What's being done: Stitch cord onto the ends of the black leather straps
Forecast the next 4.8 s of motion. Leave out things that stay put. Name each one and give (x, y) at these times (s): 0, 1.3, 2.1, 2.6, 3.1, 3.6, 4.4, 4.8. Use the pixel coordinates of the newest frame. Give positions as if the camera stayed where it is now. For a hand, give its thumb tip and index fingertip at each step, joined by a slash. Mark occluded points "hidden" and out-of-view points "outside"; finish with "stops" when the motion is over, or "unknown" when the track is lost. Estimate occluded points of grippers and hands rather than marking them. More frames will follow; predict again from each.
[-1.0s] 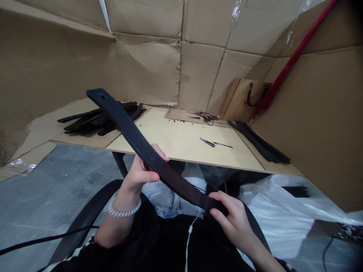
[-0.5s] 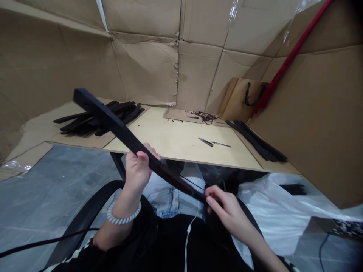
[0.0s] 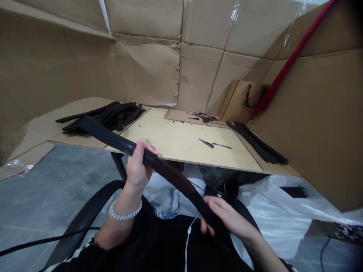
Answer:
long curved black strap: (164, 169) (161, 172) (155, 170) (155, 165) (156, 182) (157, 164) (158, 182) (161, 169)
dark brown cord: (177, 179) (172, 180) (170, 180) (170, 173) (166, 188) (173, 171) (167, 188) (177, 178)
left hand: (140, 141)/(154, 155) (136, 133)/(141, 150) (111, 131)/(132, 151) (117, 135)/(131, 148) (115, 134)/(129, 152) (109, 133)/(129, 146) (98, 139)/(130, 155) (104, 136)/(129, 150)
right hand: (204, 199)/(201, 218) (209, 201)/(216, 203) (211, 202)/(207, 208) (209, 204)/(211, 206) (206, 204)/(209, 207) (207, 202)/(210, 202) (205, 200)/(203, 219) (207, 197)/(204, 215)

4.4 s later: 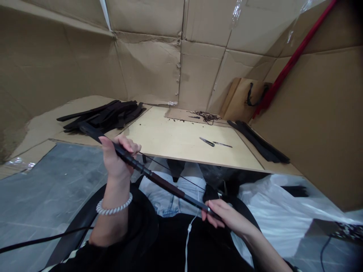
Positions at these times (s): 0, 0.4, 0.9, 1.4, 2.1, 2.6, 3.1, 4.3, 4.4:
long curved black strap: (159, 181) (162, 167) (158, 186) (163, 159) (161, 161) (160, 160) (160, 160) (161, 162) (162, 163)
dark brown cord: (168, 186) (177, 176) (167, 193) (179, 167) (180, 171) (181, 170) (182, 171) (184, 173) (184, 178)
left hand: (98, 136)/(131, 153) (104, 133)/(130, 148) (109, 136)/(135, 153) (110, 129)/(135, 142) (125, 157)/(134, 143) (142, 160)/(142, 145) (158, 165)/(159, 152) (161, 168)/(162, 161) (162, 169)/(164, 163)
right hand: (206, 199)/(203, 217) (207, 195)/(204, 214) (204, 202)/(202, 216) (205, 198)/(208, 195) (209, 200)/(213, 207) (213, 200)/(215, 206) (213, 201)/(216, 207) (214, 200)/(215, 198) (214, 206)/(207, 212)

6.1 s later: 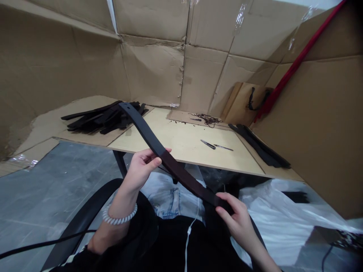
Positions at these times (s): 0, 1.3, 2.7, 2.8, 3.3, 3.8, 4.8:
dark brown cord: (183, 175) (182, 167) (180, 180) (180, 180) (186, 180) (186, 180) (186, 173)
left hand: (163, 160)/(167, 150) (163, 157)/(163, 149) (159, 163)/(166, 157) (160, 165)/(167, 158) (165, 161)/(160, 165) (167, 165)/(156, 173) (165, 164)/(171, 152)
right hand: (215, 205)/(214, 198) (214, 207)/(210, 203) (214, 209)/(213, 203) (214, 209)/(213, 203) (218, 208)/(218, 201) (214, 208)/(216, 204) (208, 205)/(199, 187)

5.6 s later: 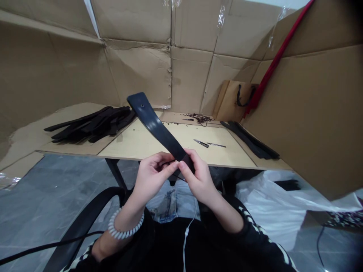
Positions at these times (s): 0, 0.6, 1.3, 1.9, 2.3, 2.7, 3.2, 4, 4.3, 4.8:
long curved black strap: (176, 150) (203, 150) (200, 149) (191, 139) (180, 138) (170, 131) (173, 153) (173, 151) (178, 153) (180, 153)
dark brown cord: (185, 163) (198, 166) (199, 162) (188, 150) (185, 149) (188, 158) (192, 152) (178, 157) (180, 159) (180, 159)
left hand: (181, 164)/(177, 162) (194, 179)/(197, 178) (198, 158)/(206, 154) (191, 146)/(191, 139) (181, 144)/(179, 140) (171, 137)/(167, 132) (176, 142)/(185, 148) (188, 156)/(181, 157) (194, 158)/(186, 159) (197, 161)/(188, 161)
right hand: (178, 163)/(178, 153) (188, 156)/(192, 163) (185, 164)/(187, 169) (193, 153)/(185, 147) (187, 153)/(188, 164) (196, 170)/(198, 185) (213, 154)/(221, 165) (198, 151)/(197, 157) (199, 145)/(202, 145) (199, 144)/(201, 142)

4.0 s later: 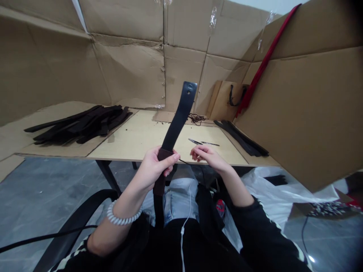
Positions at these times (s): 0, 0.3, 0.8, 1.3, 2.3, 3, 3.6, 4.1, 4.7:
long curved black strap: (166, 151) (171, 152) (173, 153) (175, 154) (180, 156) (181, 156) (184, 156) stops
dark brown cord: (171, 157) (174, 158) (174, 159) (175, 159) (179, 160) (179, 160) stops
thin metal needle tool: (210, 144) (210, 144) (203, 143) (196, 143) (194, 157) (193, 158) (190, 161) stops
left hand: (182, 155)/(175, 157) (188, 158)/(180, 159) (190, 160)/(182, 160) (192, 160)/(182, 162) (195, 164)/(190, 166) (197, 164)/(189, 168) (200, 166)/(195, 167) (200, 165)/(197, 166) (198, 164)/(194, 163)
right hand: (192, 150)/(191, 156) (194, 145)/(196, 144) (193, 143)/(195, 141) (199, 141)/(200, 151) (196, 154)/(198, 165) (194, 155)/(201, 168) (197, 162)/(206, 173) (192, 155)/(201, 173) (191, 159)/(204, 171)

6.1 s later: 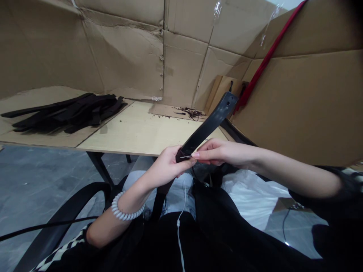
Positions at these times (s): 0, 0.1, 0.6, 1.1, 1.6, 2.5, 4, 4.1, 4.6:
long curved black strap: (185, 150) (185, 150) (178, 149) (179, 150) (184, 152) (183, 151) (189, 156) (188, 156) (185, 155)
thin metal needle tool: (189, 156) (189, 156) (197, 156) (192, 156) (193, 160) (186, 158) (190, 164) (191, 164) (195, 165)
left hand: (199, 161)/(193, 161) (200, 162)/(193, 163) (193, 158)/(183, 159) (195, 162)/(187, 161) (201, 169)/(195, 170) (199, 165)/(193, 167) (204, 171)/(200, 171) (203, 171)/(198, 170) (202, 169)/(193, 169)
right hand: (190, 158)/(210, 164) (191, 160)/(211, 164) (198, 160)/(218, 164) (193, 162)/(208, 164) (196, 161)/(213, 167) (189, 159)/(206, 170) (191, 164)/(213, 171) (192, 165)/(216, 171) (196, 167)/(219, 173)

